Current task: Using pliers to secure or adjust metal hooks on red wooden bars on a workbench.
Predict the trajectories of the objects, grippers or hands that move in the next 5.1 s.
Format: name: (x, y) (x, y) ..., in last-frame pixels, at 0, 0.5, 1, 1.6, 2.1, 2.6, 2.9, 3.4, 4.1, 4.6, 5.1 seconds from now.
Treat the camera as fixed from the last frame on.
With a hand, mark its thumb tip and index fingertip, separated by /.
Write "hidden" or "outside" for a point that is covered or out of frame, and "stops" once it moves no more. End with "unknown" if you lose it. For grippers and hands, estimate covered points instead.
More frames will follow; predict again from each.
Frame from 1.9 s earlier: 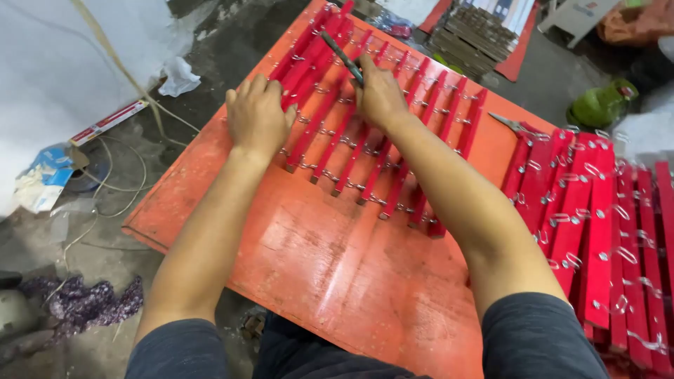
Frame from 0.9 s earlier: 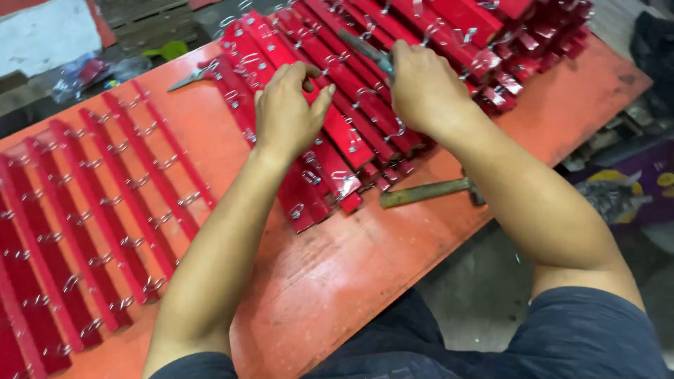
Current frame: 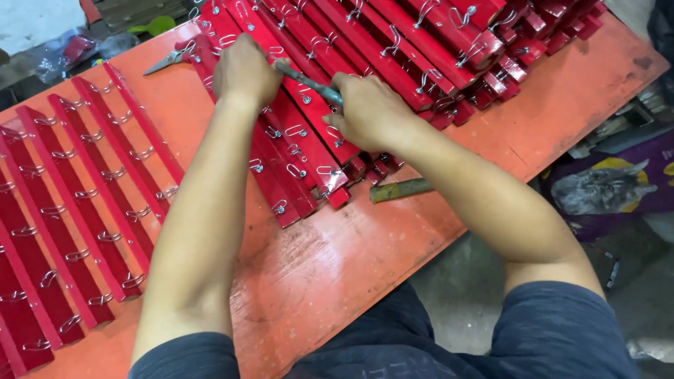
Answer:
teal-handled combination pliers: (324, 92) (325, 84) (330, 84) (308, 56) (168, 173) (136, 241) (140, 255) (140, 273) (110, 231) (105, 227) (117, 258)
red wooden bar with metal hooks: (298, 88) (294, 86) (282, 72) (273, 98) (170, 239) (136, 296) (143, 307) (113, 358) (117, 367) stops
left hand: (285, 58)/(259, 62) (298, 64)/(247, 44) (299, 49)/(246, 39) (281, 88)/(239, 75) (192, 271)/(153, 246) outside outside outside outside outside/(2, 265) outside
right hand: (326, 119)/(341, 105) (321, 122)/(334, 105) (320, 118)/(333, 102) (285, 67)/(295, 87) (155, 220)/(165, 197) (136, 297)/(144, 267) (140, 310)/(149, 278) (149, 317)/(153, 292) (107, 236)/(132, 238) (106, 226)/(135, 232) (89, 241)/(156, 264)

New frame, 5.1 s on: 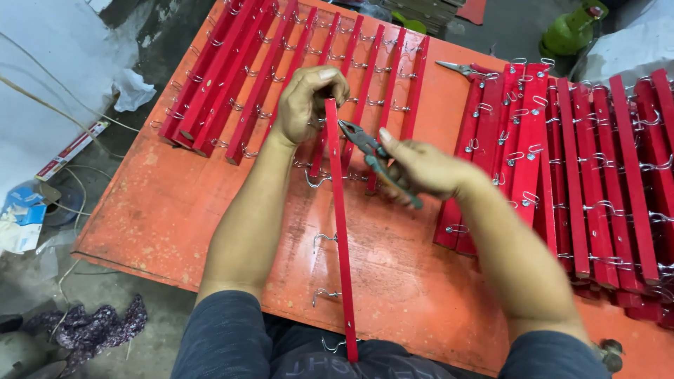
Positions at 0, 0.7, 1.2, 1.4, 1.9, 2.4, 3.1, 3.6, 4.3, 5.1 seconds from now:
teal-handled combination pliers: (376, 157) (366, 173) (373, 161) (372, 162) (367, 161) (396, 176) (391, 178) (357, 204) (363, 192) (383, 156)
red wooden bar with metal hooks: (341, 221) (348, 214) (353, 208) (353, 207) (349, 208) (341, 216) (341, 219) (336, 215) (343, 198) (360, 162)
left hand: (329, 73)/(338, 103) (321, 49)/(349, 83) (334, 168)/(326, 144) (336, 168)/(335, 154) (309, 92)/(346, 105) (336, 121)/(350, 116) (346, 127)/(358, 114) (333, 117)/(343, 115) (298, 82)/(311, 68) (327, 172)/(333, 164)
right hand: (383, 134)/(384, 181) (359, 178)/(357, 190) (354, 188)/(360, 176) (353, 187)/(359, 177) (349, 188)/(356, 176) (397, 180)/(389, 187) (396, 180)/(389, 190) (361, 191)/(351, 223) (345, 217)/(352, 211) (358, 177)/(368, 170)

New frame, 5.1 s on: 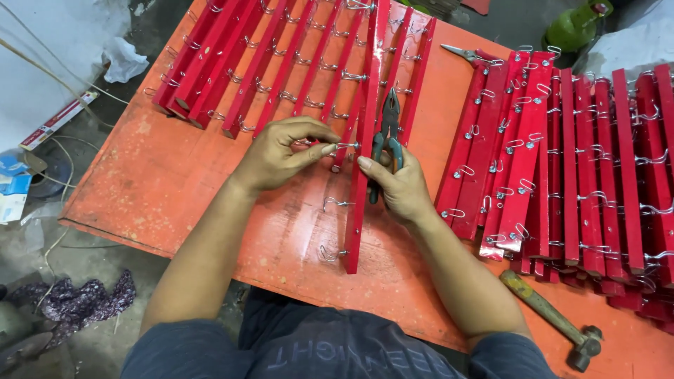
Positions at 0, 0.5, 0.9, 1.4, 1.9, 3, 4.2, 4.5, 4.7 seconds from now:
teal-handled combination pliers: (388, 138) (371, 144) (374, 141) (374, 149) (402, 179) (385, 184) (417, 128) (444, 124) (449, 121)
red wooden bar with metal hooks: (365, 142) (347, 147) (346, 144) (344, 146) (354, 149) (344, 149) (380, 132) (415, 150) (431, 150)
left hand: (332, 149)/(339, 141) (322, 91)/(360, 93) (347, 107)/(357, 106) (356, 116)/(358, 112) (367, 121)/(371, 114) (352, 117)/(359, 111) (337, 69)/(345, 109) (354, 142)/(359, 91) (373, 166)/(371, 123)
right hand: (361, 158)/(371, 152) (344, 172)/(352, 156) (344, 170)/(352, 151) (357, 166)/(358, 167) (404, 186)/(389, 182) (385, 171)/(385, 201) (416, 150)/(390, 131) (454, 135)/(414, 141) (460, 122)/(434, 149)

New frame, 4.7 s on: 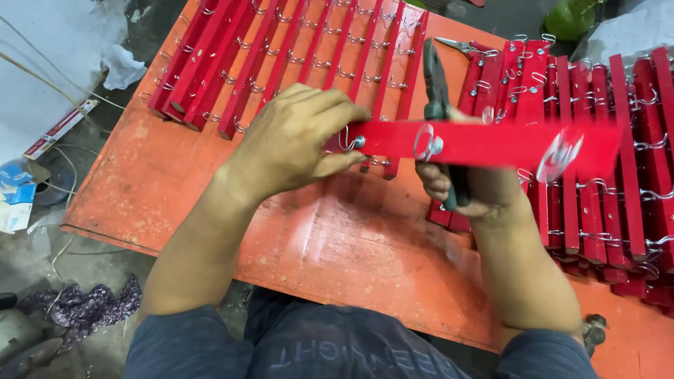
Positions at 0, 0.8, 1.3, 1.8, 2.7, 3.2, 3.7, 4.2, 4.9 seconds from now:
teal-handled combination pliers: (439, 112) (397, 114) (373, 125) (371, 135) (417, 162) (420, 154) (369, 188) (391, 167) (369, 142)
red wooden bar with metal hooks: (421, 141) (367, 149) (347, 165) (345, 179) (349, 183) (355, 182) (341, 180) (356, 176) (345, 185)
left hand: (365, 160)/(360, 117) (308, 102)/(327, 87) (337, 87)/(364, 97) (344, 105)/(356, 112) (368, 159)/(364, 130) (371, 159)/(374, 125) (356, 154)/(348, 123) (376, 133)/(369, 117) (295, 50)/(301, 62)
right hand: (450, 112)/(425, 140) (363, 152)/(376, 151) (342, 163)/(350, 148) (339, 176)/(347, 158) (427, 171)/(427, 192) (430, 162)/(413, 174) (379, 172)/(364, 217) (376, 178)/(376, 182) (343, 179)/(348, 149)

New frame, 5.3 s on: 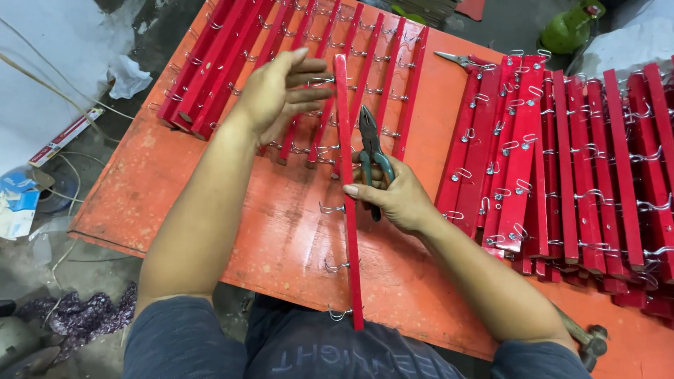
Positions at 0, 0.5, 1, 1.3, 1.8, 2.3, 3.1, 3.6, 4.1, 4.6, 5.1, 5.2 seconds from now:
teal-handled combination pliers: (372, 154) (369, 156) (416, 114) (400, 110) (404, 103) (374, 131) (363, 157) (391, 74) (317, 34) (263, 18) (263, 20) (265, 24)
red wooden bar with metal hooks: (349, 196) (348, 198) (344, 201) (345, 204) (345, 204) (336, 206) (330, 137) (330, 100) (307, 72) (265, 39) (254, 36) (254, 36)
left hand: (301, 51)/(327, 66) (340, 65)/(352, 62) (349, 96)/(342, 76) (352, 103)/(346, 82) (352, 105)/(352, 77) (339, 109)/(339, 78) (296, 23)/(294, 5) (249, 108)/(248, 62) (258, 137)/(239, 139) (244, 114)/(225, 126) (234, 102)/(216, 111) (232, 104)/(216, 111)
right hand: (348, 190)/(354, 163) (347, 195)/(354, 173) (424, 122)/(413, 135) (407, 117)/(399, 134) (409, 107)/(408, 128) (377, 99)/(375, 149) (354, 192)/(366, 185) (382, 118)/(386, 95) (327, 68)/(335, 50) (288, 32)/(275, 29) (270, 37)/(263, 25) (277, 41)/(264, 27)

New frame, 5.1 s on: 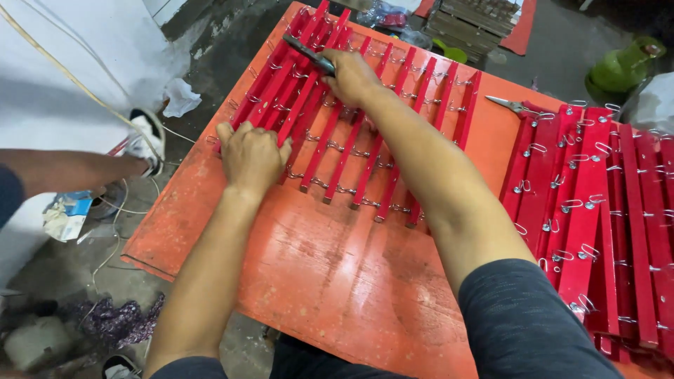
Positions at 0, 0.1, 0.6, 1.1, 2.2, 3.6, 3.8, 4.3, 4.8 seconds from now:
teal-handled combination pliers: (321, 63) (323, 67) (358, 88) (447, 194) (547, 278) (593, 231) (615, 229) (635, 227) (640, 227)
left hand: (287, 141)/(269, 148) (285, 142)/(270, 147) (288, 147)/(274, 143) (377, 156)/(370, 144) (580, 188)/(574, 196) (548, 245)/(554, 231) (569, 241)/(574, 219) (599, 242)/(578, 203) (603, 239)/(579, 193)
right hand: (326, 79)/(321, 68) (333, 82)/(322, 70) (356, 108)/(358, 98) (442, 205)/(437, 203) (546, 287)/(538, 275) (590, 241)/(601, 242) (600, 240)/(606, 238) (618, 232)/(618, 234) (621, 229)/(617, 236)

